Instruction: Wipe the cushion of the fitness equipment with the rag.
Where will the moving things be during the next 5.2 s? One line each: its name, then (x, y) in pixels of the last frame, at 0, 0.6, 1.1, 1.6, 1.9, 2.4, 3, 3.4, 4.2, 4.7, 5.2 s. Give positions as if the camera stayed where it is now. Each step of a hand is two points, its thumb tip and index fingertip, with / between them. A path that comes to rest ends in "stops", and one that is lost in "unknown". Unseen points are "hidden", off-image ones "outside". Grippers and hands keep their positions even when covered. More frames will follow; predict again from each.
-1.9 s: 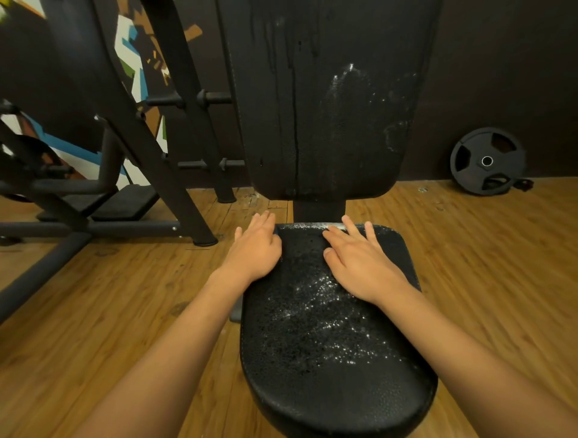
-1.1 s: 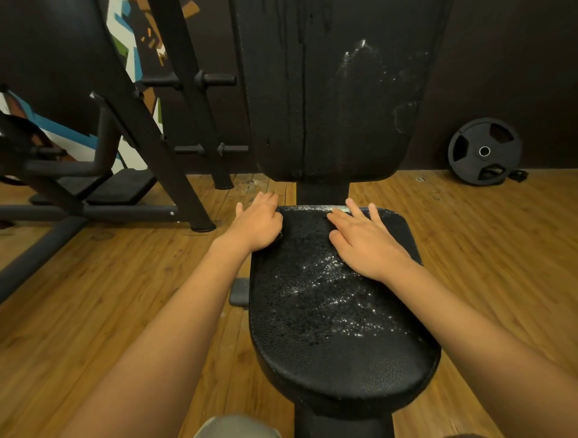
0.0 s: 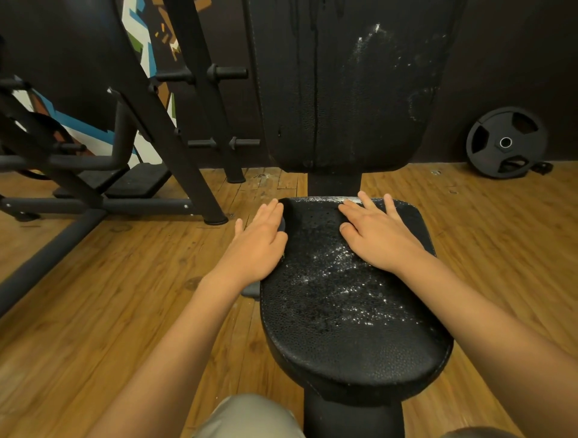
small blue-gray rag: (282, 224) (282, 236) (281, 246) (283, 249) (283, 253) (282, 292) (287, 234) (290, 209) (292, 208) stops
left hand: (280, 229)/(280, 199) (280, 240)/(276, 207) (280, 249)/(274, 212) (281, 254)/(277, 217) (281, 256)/(278, 220) (280, 297)/(280, 248) (294, 211)/(291, 189) (290, 213)/(284, 190) (295, 204)/(296, 185) (288, 210)/(289, 187) (291, 209)/(291, 186)

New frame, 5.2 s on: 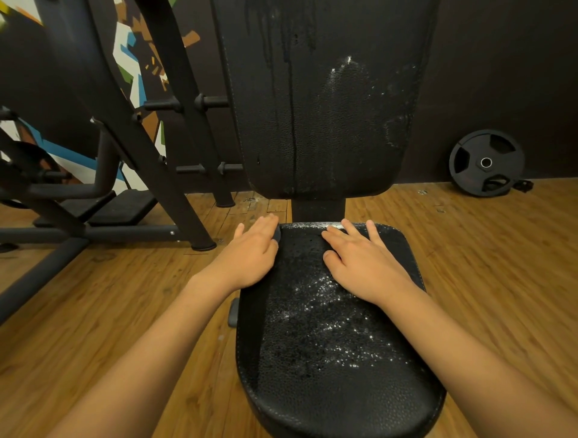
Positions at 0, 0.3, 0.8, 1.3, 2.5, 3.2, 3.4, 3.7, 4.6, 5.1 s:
small blue-gray rag: (277, 234) (279, 234) (281, 233) (283, 233) (277, 263) (280, 253) (275, 275) (278, 263) (276, 282) (274, 310)
left hand: (272, 237)/(273, 213) (279, 226)/(280, 210) (279, 227)/(280, 210) (279, 236)/(278, 213) (273, 267)/(271, 233) (275, 256)/(274, 228) (269, 279)/(269, 241) (273, 265)/(272, 233) (270, 285)/(267, 247) (268, 315)/(267, 265)

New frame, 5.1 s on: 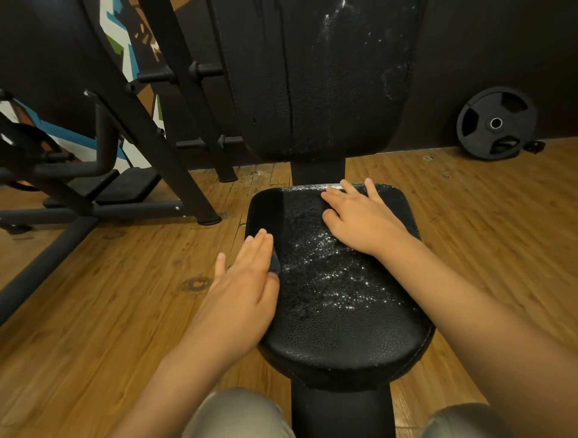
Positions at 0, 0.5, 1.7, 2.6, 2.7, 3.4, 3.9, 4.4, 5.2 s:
small blue-gray rag: (275, 263) hidden (284, 185) (285, 193) (284, 193) (288, 187) (287, 193) (288, 196) (289, 205)
left hand: (270, 267)/(266, 222) (282, 193)/(278, 173) (283, 186)/(280, 177) (277, 192)/(283, 178) (276, 194)/(281, 179) (283, 188)/(282, 174) (281, 194)/(281, 180) (281, 199)/(283, 184) (281, 206)/(283, 189)

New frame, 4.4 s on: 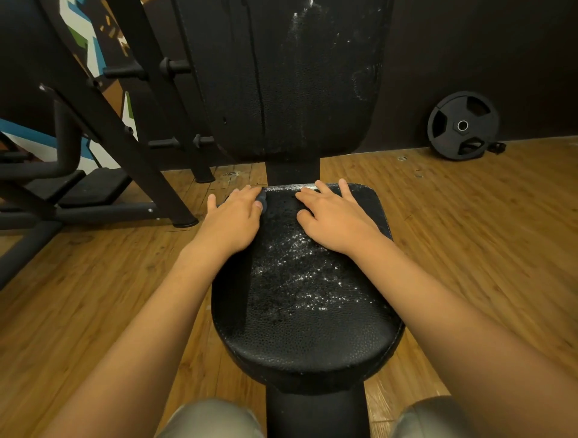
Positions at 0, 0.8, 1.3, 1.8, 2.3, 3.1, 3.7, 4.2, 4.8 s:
small blue-gray rag: (262, 197) (263, 206) (264, 210) (267, 207) (269, 221) (269, 223) (269, 225) (266, 239) (266, 250)
left hand: (255, 200)/(256, 185) (255, 208)/(256, 190) (259, 214)/(257, 192) (262, 211)/(258, 190) (262, 222)/(260, 199) (262, 223)/(259, 198) (262, 229)/(255, 201) (259, 244)/(252, 208) (258, 246)/(262, 219)
right hand: (302, 207)/(297, 191) (301, 207)/(298, 190) (301, 207)/(297, 189) (301, 207)/(298, 189) (301, 208)/(301, 191) (306, 208)/(305, 190) (319, 207)/(327, 187) stops

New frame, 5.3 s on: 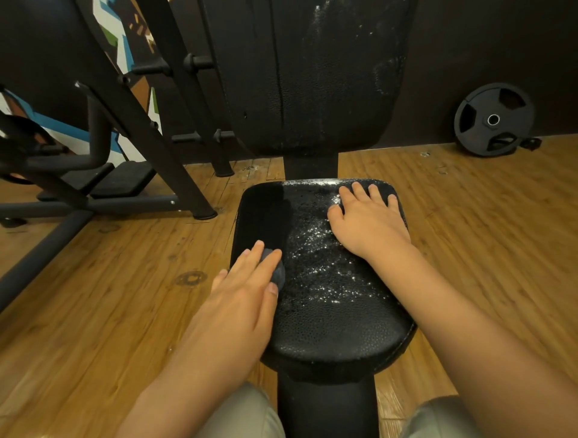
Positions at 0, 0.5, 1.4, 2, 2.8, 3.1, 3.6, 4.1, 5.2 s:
small blue-gray rag: (277, 271) (289, 192) (289, 187) (286, 200) (287, 195) (292, 179) (293, 183) (291, 187) (289, 211)
left hand: (272, 275)/(280, 235) (286, 194)/(284, 179) (285, 189)/(283, 172) (280, 203)/(282, 183) (283, 197)/(287, 178) (288, 178)/(289, 167) (288, 182)/(287, 169) (287, 188)/(285, 176) (283, 211)/(284, 189)

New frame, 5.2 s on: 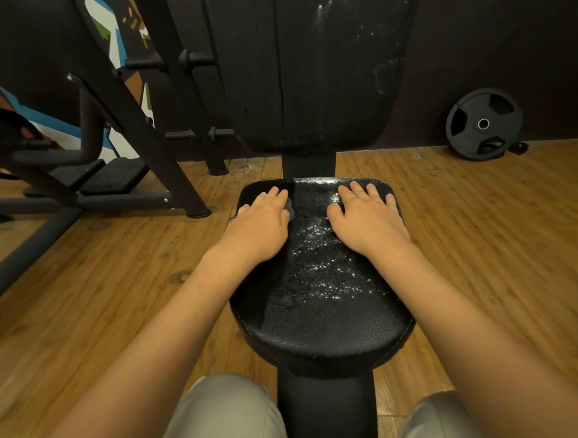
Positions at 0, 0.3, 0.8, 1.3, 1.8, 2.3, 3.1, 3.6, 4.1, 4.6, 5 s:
small blue-gray rag: (289, 209) (285, 235) (284, 254) (281, 269) (285, 282) (291, 208) (295, 185) (300, 180) (302, 178) (298, 178) (296, 179)
left hand: (283, 208)/(284, 186) (277, 237)/(280, 206) (274, 258)/(278, 223) (272, 275)/(273, 233) (279, 292)/(277, 243) (288, 211)/(285, 187) (293, 191)/(288, 166) (294, 181)/(292, 168) (294, 182)/(293, 166) (289, 182)/(292, 160) (297, 182)/(290, 176)

